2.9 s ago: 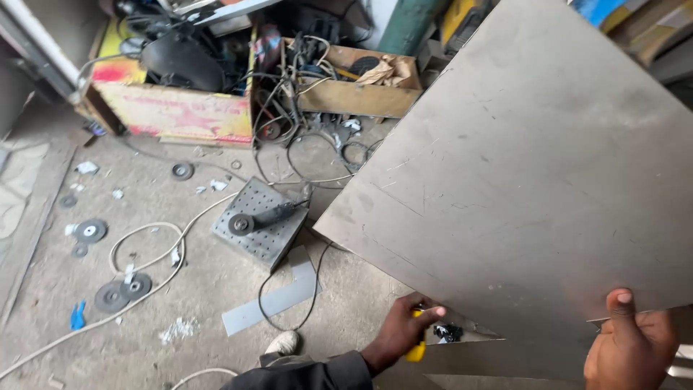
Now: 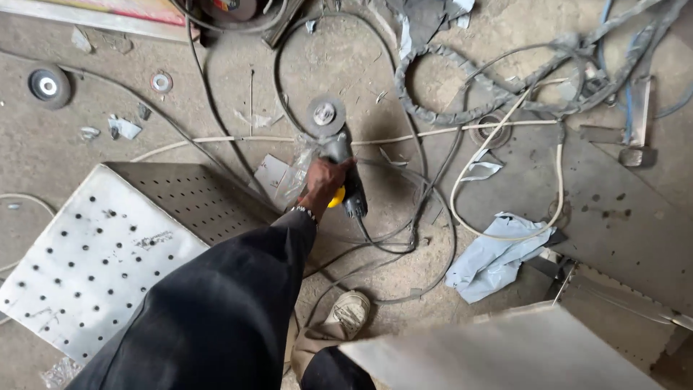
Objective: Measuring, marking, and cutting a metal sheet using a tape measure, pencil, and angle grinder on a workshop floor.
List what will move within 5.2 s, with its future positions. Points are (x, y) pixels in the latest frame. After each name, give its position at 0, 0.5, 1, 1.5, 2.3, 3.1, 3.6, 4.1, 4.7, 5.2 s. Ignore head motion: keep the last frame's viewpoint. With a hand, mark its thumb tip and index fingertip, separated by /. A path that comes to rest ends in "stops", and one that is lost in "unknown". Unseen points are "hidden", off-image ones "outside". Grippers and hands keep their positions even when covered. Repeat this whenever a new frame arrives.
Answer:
stepped metal sheet: hidden hidden hidden outside (228, 266) (274, 241) (281, 245) (261, 262) (99, 307) outside
yellow tape measure: (336, 197) (254, 259) outside outside outside outside outside outside outside outside
angle grinder: (339, 157) (350, 138) stops
left hand: (349, 172)/(343, 167) (277, 217)/(294, 205) outside outside outside outside outside outside outside unknown

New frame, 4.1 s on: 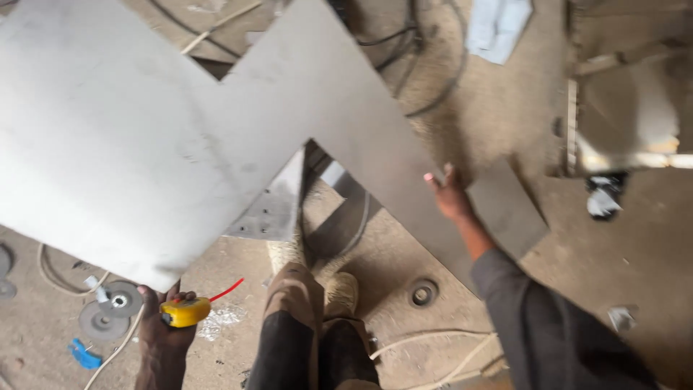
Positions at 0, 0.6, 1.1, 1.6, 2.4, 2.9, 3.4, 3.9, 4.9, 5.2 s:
stepped metal sheet: (309, 92) (232, 111) outside (15, 192) (21, 178) outside (49, 176) (81, 196) stops
yellow tape measure: (185, 312) outside outside outside outside (10, 308) (68, 258) (101, 277) (231, 270) (286, 292)
left hand: (138, 285)/(168, 287) (37, 389)/outside unknown
right hand: (428, 177)/(445, 170) (398, 189)/(464, 197) outside outside (112, 141)/(97, 92) (232, 172)/(256, 144) (281, 155)/(325, 131) (327, 185)/(367, 177) (234, 256)/(228, 244) (294, 294)/(285, 264)

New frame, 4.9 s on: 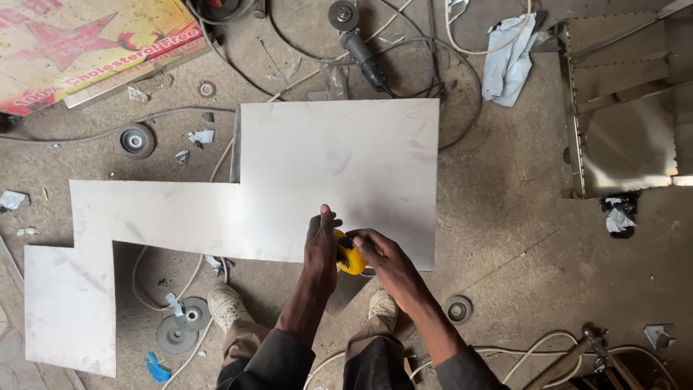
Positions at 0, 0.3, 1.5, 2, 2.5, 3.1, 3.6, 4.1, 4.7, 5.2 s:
yellow tape measure: (348, 253) (397, 266) (324, 306) (260, 271) (321, 291) (367, 263) (360, 281) (342, 276) (365, 305) (376, 310)
left hand: (325, 203)/(336, 217) (376, 232)/(372, 227) (344, 282)/(346, 285) (274, 265)/(280, 265) (335, 271)/(336, 271) (374, 233)/(375, 237) (364, 250)/(367, 253) (352, 239)/(355, 243) (367, 263)/(370, 274) (379, 263)/(381, 275)
right hand: (356, 240)/(347, 235) (403, 259)/(385, 248) (489, 229)/(479, 229) unknown

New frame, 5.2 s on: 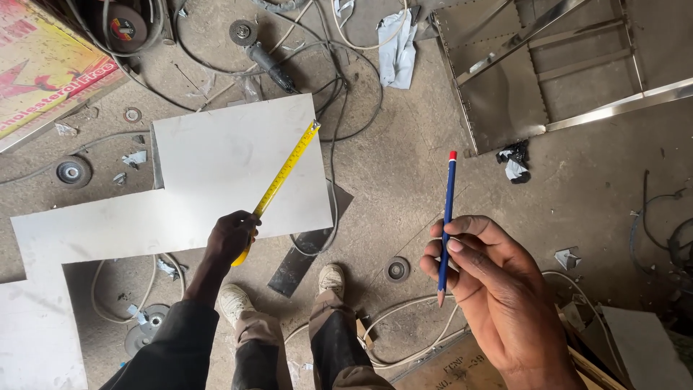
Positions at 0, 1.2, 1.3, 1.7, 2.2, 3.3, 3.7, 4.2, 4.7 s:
yellow tape measure: (244, 244) (228, 153) (229, 137) (245, 132) (250, 141) hidden hidden hidden hidden
angle grinder: (263, 57) (263, 57) (263, 57) (263, 57) (263, 57) (275, 52) outside (271, 23) (267, 27)
blue pencil with red end: (446, 227) (380, 42) (369, 31) outside (315, 10) (292, 27) (283, 1) (321, 24) (308, 47)
left hand: (256, 217)/(262, 227) (221, 143)/(211, 164) (232, 140)/(217, 153) (242, 140)/(230, 152) (222, 106)/(212, 99) (291, 41)/(288, 58) (290, 6)/(277, 15) (277, 4)/(273, 17) (280, 18)/(270, 29)
right hand: (454, 246)/(449, 233) (380, 28)/(374, 42) (365, 19)/(362, 39) outside (320, 9)/(308, 11) (286, 27)/(284, 29) (271, 5)/(274, 8) (315, 36)/(297, 18) (314, 45)/(296, 32)

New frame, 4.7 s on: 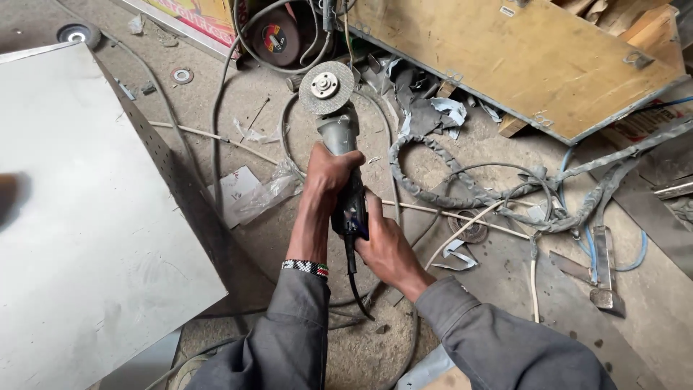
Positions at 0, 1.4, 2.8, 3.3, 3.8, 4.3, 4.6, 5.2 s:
angle grinder: (340, 146) (355, 184) stops
blue pencil with red end: (351, 225) (414, 182) stops
left hand: (370, 163)/(348, 159) (369, 211)/(342, 188) (368, 209)/(338, 184) (368, 209)/(343, 187) (370, 209)/(346, 188) (370, 211)/(342, 188) stops
right hand: (361, 236)/(361, 193) (417, 191)/(417, 181) (417, 191)/(418, 182) (415, 191)/(416, 183) (414, 192)/(415, 184) stops

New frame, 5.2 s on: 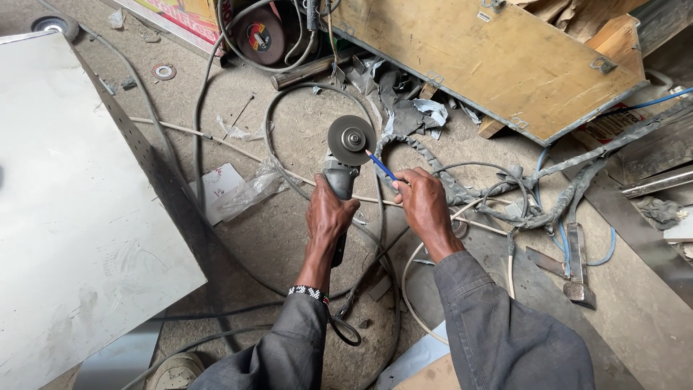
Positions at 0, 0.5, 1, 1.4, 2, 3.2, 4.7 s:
angle grinder: (341, 180) (342, 180) (344, 179) (346, 179) (349, 182) (353, 182) (357, 182)
blue pencil with red end: (393, 178) (394, 179) (398, 180) (397, 181) (397, 185) (405, 184) (412, 183)
left hand: (354, 206)/(324, 180) (356, 206)/(326, 181) (358, 206)/(326, 181) (359, 206)/(328, 181) (361, 209)/(333, 185) (366, 209)/(342, 189) (370, 211)/(346, 188)
right hand: (395, 183)/(391, 180) (407, 182)/(395, 184) (405, 183)/(395, 181) (404, 188)/(397, 180) (405, 188)/(396, 182) (405, 192)/(406, 185) (413, 190)/(414, 183)

